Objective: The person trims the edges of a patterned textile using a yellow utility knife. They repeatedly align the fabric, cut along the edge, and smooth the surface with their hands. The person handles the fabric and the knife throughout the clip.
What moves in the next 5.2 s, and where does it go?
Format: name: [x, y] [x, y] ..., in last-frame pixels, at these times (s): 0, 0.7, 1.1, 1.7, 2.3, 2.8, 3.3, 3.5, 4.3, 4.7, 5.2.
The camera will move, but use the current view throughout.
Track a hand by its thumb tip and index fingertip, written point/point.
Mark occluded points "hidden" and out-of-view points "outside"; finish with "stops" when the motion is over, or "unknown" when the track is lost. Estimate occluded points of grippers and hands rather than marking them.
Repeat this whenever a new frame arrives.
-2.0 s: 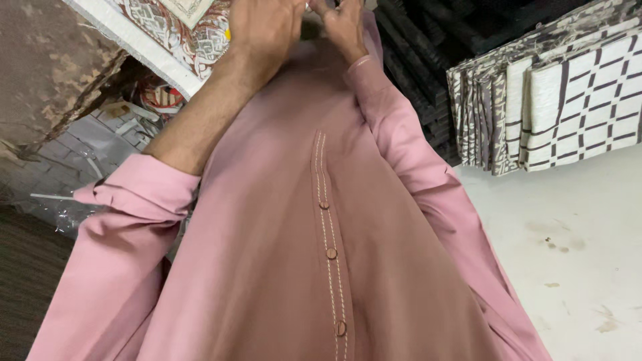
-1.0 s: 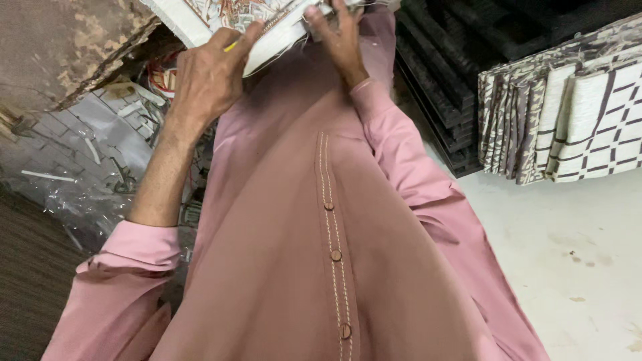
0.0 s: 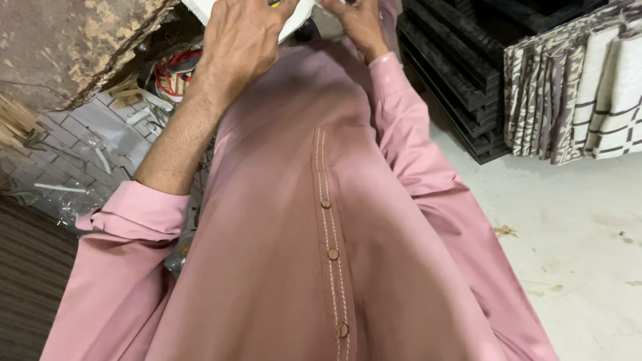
patterned calligraphy textile panel: [291, 10] [219, 13] [215, 19] [261, 21] [256, 23] [244, 1] outside outside [259, 0] [252, 1] [252, 1]
yellow utility knife: [274, 3] [232, 42] [230, 44] [236, 55] [228, 66] [258, 43] [289, 19] [307, 5] hidden hidden hidden
left hand: [269, 25]/outside [300, 20]/[295, 20] [292, 24]/[288, 19] [237, 68]/[248, 42] [221, 79]/[242, 49] [271, 42]/[289, 4] [309, 3]/outside [302, 28]/outside [277, 75]/[302, 48] [298, 35]/outside [289, 64]/[298, 35]
right hand: outside [315, 1]/[332, 3] [315, 4]/[332, 3] [333, 8]/outside [332, 43]/[335, 33] unknown

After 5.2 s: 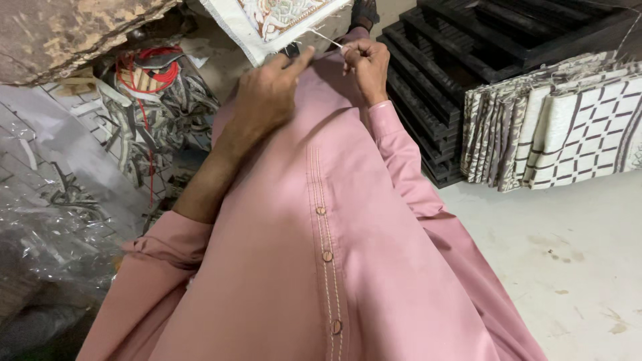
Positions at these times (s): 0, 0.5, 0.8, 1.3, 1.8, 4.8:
patterned calligraphy textile panel: [273, 16] [271, 21] [271, 20] [269, 33] [265, 42] [272, 9]
left hand: [294, 76]/[307, 51] [274, 57]/[282, 23] [277, 63]/[283, 29] [293, 79]/[296, 42] [287, 77]/[298, 39] unknown
right hand: [345, 50]/[340, 54] [320, 35]/[329, 15] [316, 30]/[315, 34] [320, 27]/[326, 32] [320, 27]/[327, 27] [349, 15]/[311, 19]

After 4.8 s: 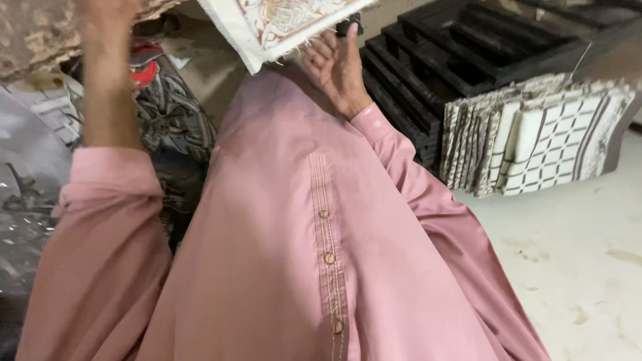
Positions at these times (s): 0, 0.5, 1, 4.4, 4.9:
patterned calligraphy textile panel: [281, 22] [291, 31] [292, 34] outside outside
right hand: [351, 31]/[312, 32] [357, 38]/[293, 35] [358, 37]/[292, 38] outside outside

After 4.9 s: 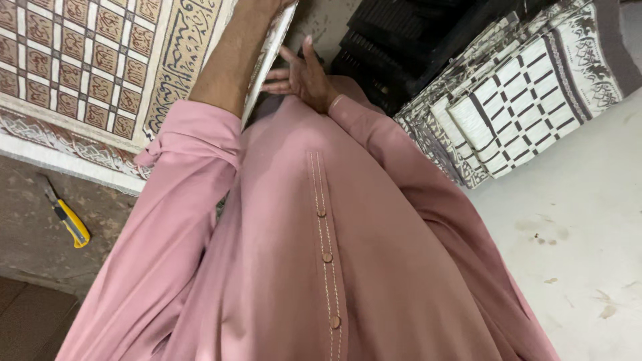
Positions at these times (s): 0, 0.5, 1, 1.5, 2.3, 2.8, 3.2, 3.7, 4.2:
patterned calligraphy textile panel: [95, 60] [88, 62] [168, 32] [134, 55] outside [73, 11] [47, 7] outside [54, 10]
yellow utility knife: [67, 217] [67, 217] [55, 244] [30, 290] [30, 290] [30, 290] [30, 290] [30, 290] [10, 275]
right hand: [312, 38]/[269, 43] [269, 51]/[251, 64] [224, 157]/[223, 150] [246, 166]/[241, 125] [521, 23]/outside outside outside outside outside

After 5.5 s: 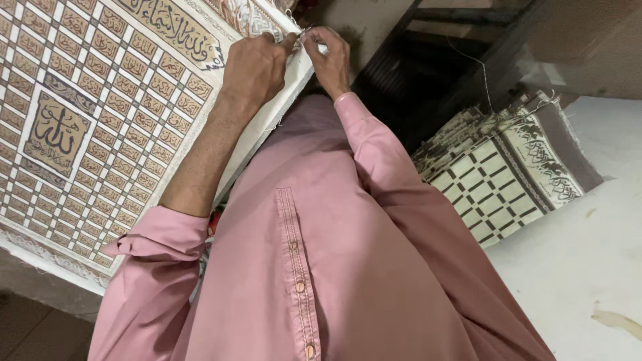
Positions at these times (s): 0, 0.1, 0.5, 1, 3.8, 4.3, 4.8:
left hand: [277, 55]/[292, 35] [276, 55]/[291, 35] [284, 48]/[286, 37] [292, 46]/[286, 45] unknown

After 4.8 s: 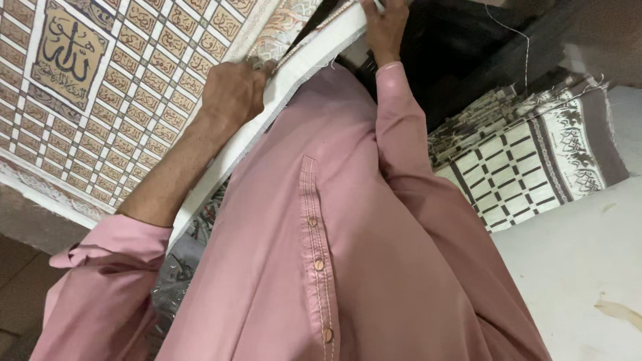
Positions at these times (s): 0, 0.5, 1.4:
left hand: [258, 75]/[272, 60] [248, 81]/[267, 55] [225, 139]/[232, 124]
right hand: outside [283, 71]/[288, 72] [304, 67]/[306, 62]

